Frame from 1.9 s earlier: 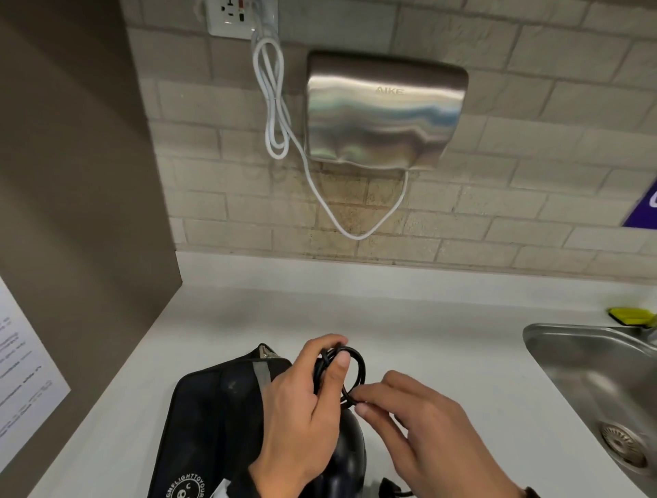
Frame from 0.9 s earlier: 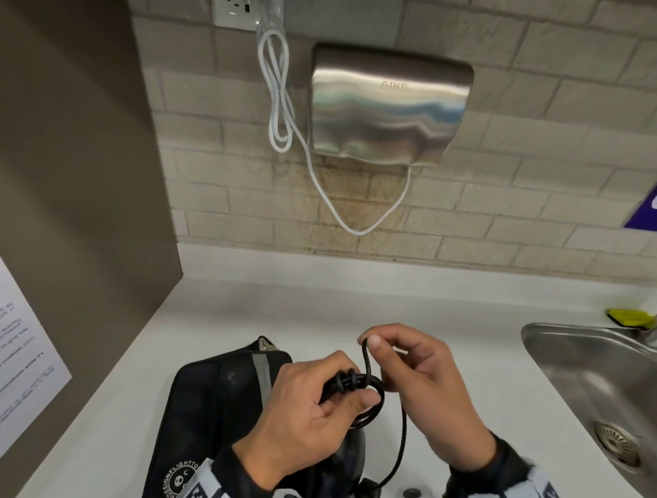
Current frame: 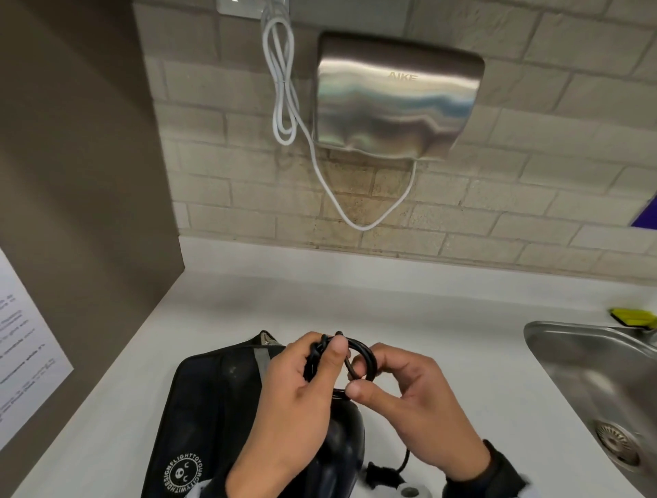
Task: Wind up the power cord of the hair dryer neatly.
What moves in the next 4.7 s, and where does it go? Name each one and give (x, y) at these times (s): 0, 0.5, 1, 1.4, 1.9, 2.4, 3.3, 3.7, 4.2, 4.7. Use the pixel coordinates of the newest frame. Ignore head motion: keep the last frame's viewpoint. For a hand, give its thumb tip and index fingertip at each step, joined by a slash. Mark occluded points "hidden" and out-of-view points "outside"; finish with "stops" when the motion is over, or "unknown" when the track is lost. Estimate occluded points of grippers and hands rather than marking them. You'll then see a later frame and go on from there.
black power cord with plug: (342, 365) (343, 359) (338, 355) (340, 359) (341, 375) (331, 373) (363, 395) (358, 391) (352, 373) (363, 368)
left hand: (341, 335)/(353, 367) (342, 335)/(346, 378) (328, 324)/(333, 352) (335, 327)/(344, 351) (349, 333)/(347, 369) (331, 341)/(336, 362) (382, 384)/(372, 372) (377, 373)/(368, 376) (366, 367)/(363, 364) (372, 346)/(380, 338)
right hand: (345, 387)/(355, 385) (345, 395)/(341, 394) (439, 467)/(452, 476) (446, 410)/(438, 415) (507, 436)/(471, 450) (465, 414)/(447, 421) (398, 362)/(385, 372) (381, 351)/(378, 352) (358, 398)/(347, 365) (375, 377)/(359, 371)

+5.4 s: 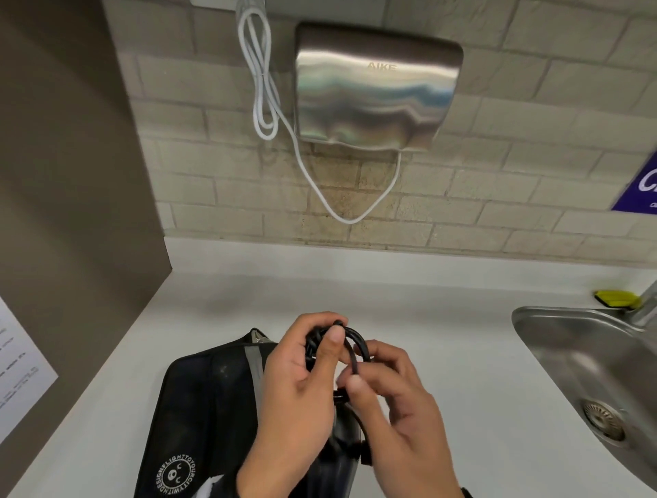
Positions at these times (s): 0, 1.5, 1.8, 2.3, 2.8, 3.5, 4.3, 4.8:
black power cord with plug: (342, 357) (333, 360) (343, 367) (359, 394) (358, 392) (355, 365) (342, 350) (346, 338)
left hand: (342, 327)/(355, 326) (327, 330)/(341, 322) (342, 339)/(350, 334) (378, 375)/(367, 358) (366, 361)/(358, 365) (373, 346)/(375, 336) (353, 320)/(361, 326) (349, 310)/(354, 314)
right hand: (343, 388)/(331, 386) (396, 411)/(404, 410) (374, 390)/(367, 390) (386, 351)/(370, 359) (378, 360)/(367, 351) (358, 375)/(370, 353) (334, 367)/(335, 362) (393, 430)/(400, 421)

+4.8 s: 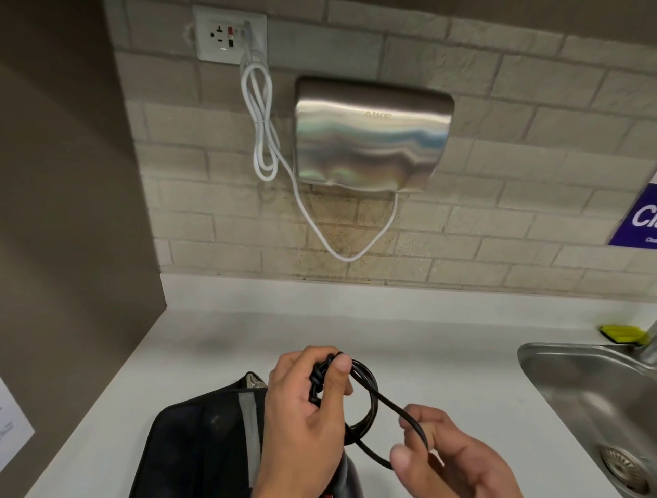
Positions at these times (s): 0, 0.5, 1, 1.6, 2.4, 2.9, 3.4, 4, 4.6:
black power cord with plug: (347, 397) (355, 406) (349, 399) (337, 395) (341, 395) (342, 398) (338, 383) (331, 382) (347, 394)
left hand: (350, 365)/(355, 367) (356, 375)/(362, 374) (355, 376)/(362, 353) (380, 407)/(360, 383) (376, 395)/(361, 381) (370, 379)/(362, 352) (362, 374)/(351, 376) (342, 362)/(343, 367) (360, 372)/(353, 352)
right hand: outside/(407, 497) outside/(419, 440) (471, 379)/(432, 365) (419, 390)/(391, 375) (366, 361)/(354, 354) (369, 408)/(331, 383) (329, 421)/(359, 396) (325, 410)/(331, 395) (365, 463)/(379, 448)

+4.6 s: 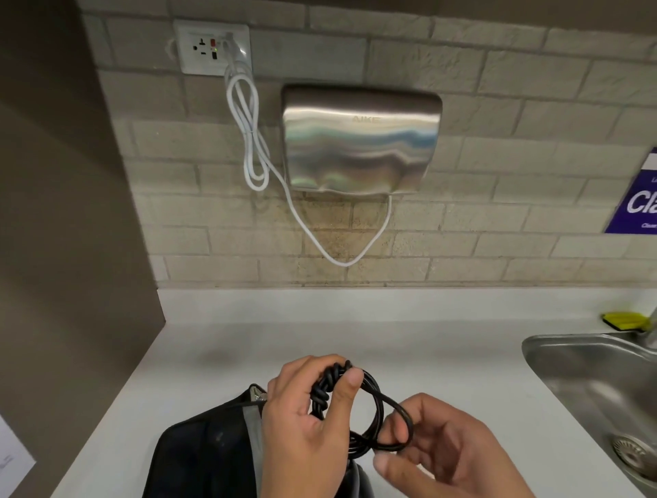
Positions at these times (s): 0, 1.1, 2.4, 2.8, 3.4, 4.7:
black power cord with plug: (351, 407) (355, 411) (338, 412) (345, 411) (347, 426) (346, 405)
left hand: (362, 384)/(354, 363) (367, 375)/(362, 371) (353, 394)/(351, 381) (354, 390)/(356, 369) (357, 399)/(362, 384) (349, 381)/(344, 379)
right hand: (373, 478)/(386, 462) (467, 414)/(399, 375) (403, 410)/(396, 405) (394, 384)/(392, 382) (375, 411)/(349, 386) (372, 428)/(381, 393)

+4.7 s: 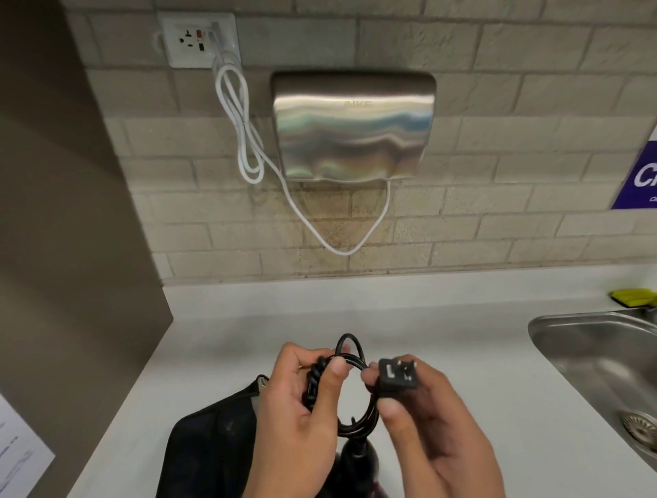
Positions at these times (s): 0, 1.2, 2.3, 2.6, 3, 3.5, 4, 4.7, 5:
black power cord with plug: (345, 390) (359, 433) (352, 432) (351, 432) (350, 421) (352, 402) (350, 400) (358, 427) (367, 446)
left hand: (347, 367)/(343, 365) (393, 424)/(381, 399) (377, 405)/(361, 403) (373, 403)/(366, 401) (368, 388)/(356, 392) (362, 365)/(353, 354) (365, 376)/(367, 373) (394, 425)/(385, 387) (392, 438)/(412, 408)
right hand: (371, 411)/(378, 377) (437, 317)/(417, 317) (376, 406)/(357, 395) (378, 409)/(343, 408) (390, 471)/(382, 407) (375, 438)/(366, 447) (357, 453)/(355, 435) (457, 439)/(411, 397) (487, 470)/(416, 461)

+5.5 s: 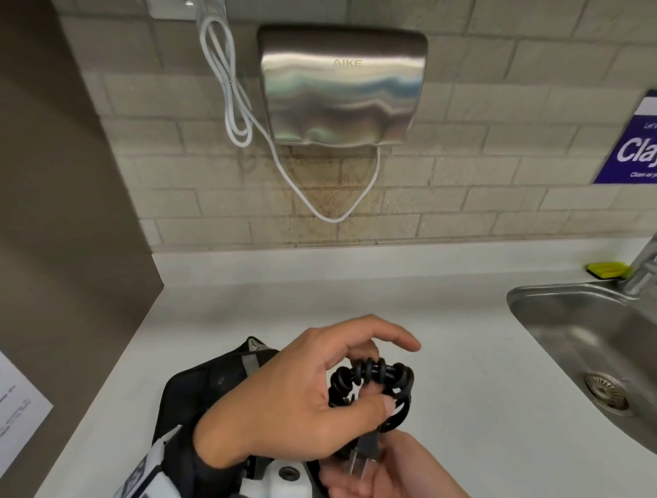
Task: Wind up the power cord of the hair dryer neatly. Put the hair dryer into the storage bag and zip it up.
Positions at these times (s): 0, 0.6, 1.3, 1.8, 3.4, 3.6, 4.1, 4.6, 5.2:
black hair dryer: (391, 388) (438, 351) (478, 357) hidden hidden (306, 356) (290, 343) (276, 377) (293, 413)
black power cord with plug: (372, 392) (379, 450) (381, 476) hidden hidden hidden hidden hidden hidden
black storage bag with silver lining: (208, 398) (208, 398) (224, 446) hidden hidden (292, 407) (308, 398) (317, 418) (318, 420)
left hand: (392, 396)/(427, 344) (352, 487)/(365, 428) (213, 437)/(261, 391) unknown

